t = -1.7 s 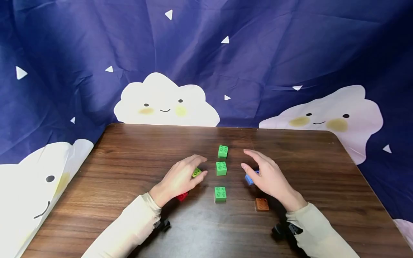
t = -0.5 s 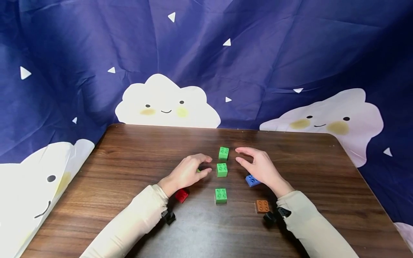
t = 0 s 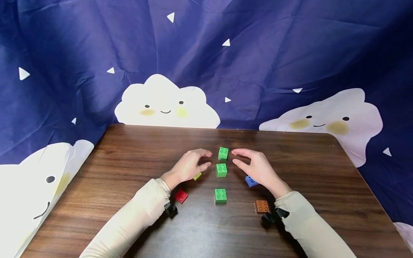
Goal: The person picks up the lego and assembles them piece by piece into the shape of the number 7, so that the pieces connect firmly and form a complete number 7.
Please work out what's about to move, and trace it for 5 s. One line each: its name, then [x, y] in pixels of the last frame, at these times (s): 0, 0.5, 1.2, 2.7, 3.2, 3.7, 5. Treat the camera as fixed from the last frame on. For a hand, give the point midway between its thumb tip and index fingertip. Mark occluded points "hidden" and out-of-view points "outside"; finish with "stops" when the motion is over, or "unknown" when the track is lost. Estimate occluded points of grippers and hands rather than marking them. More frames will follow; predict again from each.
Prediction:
left hand: [216, 159] [218, 156] [221, 153] [226, 153] [223, 152] [219, 151] [222, 160]
right hand: [238, 156] [235, 161] [229, 166] stops

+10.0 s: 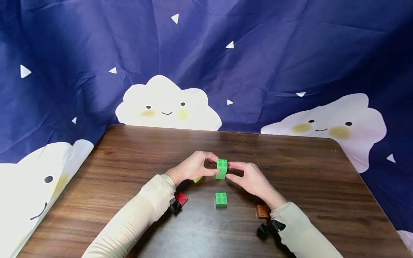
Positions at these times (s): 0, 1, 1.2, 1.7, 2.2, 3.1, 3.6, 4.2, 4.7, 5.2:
green square lego brick: [221, 200] [221, 200] [221, 200] [221, 200] [221, 200] [221, 201] [222, 200] [225, 193] [228, 188] [229, 182]
right hand: [231, 169] [236, 176] [235, 177] [235, 180] [235, 185] [226, 198] [227, 197] [230, 189] [233, 184] [236, 180]

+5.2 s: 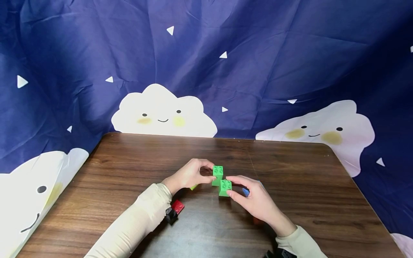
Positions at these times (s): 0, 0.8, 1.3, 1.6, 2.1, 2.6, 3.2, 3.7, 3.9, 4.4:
green square lego brick: [225, 188] [223, 173] [223, 170] [222, 168] [220, 166] stops
right hand: [231, 185] [230, 171] [229, 167] [228, 166] [226, 164] stops

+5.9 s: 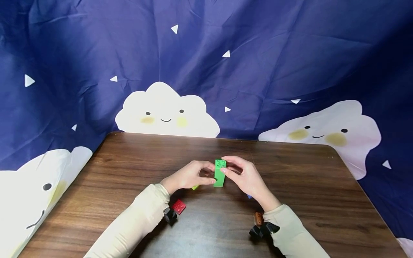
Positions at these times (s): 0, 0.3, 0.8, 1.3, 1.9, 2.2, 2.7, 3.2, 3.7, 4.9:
lime green rectangular lego brick: [195, 187] [195, 187] [195, 187] [195, 187] [195, 187] [189, 176] [189, 175] [191, 172] [192, 166] [195, 157]
left hand: [221, 177] [215, 176] [204, 171] [193, 171] [191, 174] [191, 175] [191, 176] [191, 175] [192, 171] [193, 161]

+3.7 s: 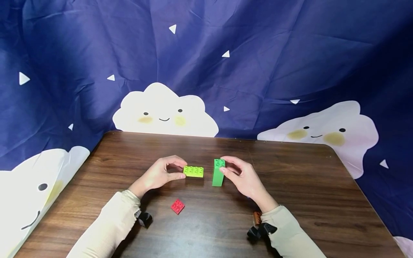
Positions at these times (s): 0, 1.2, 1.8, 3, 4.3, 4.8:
lime green rectangular lego brick: [194, 171] [197, 163] [202, 160] [215, 161] stops
left hand: [192, 172] [193, 162] [198, 160] [210, 162] stops

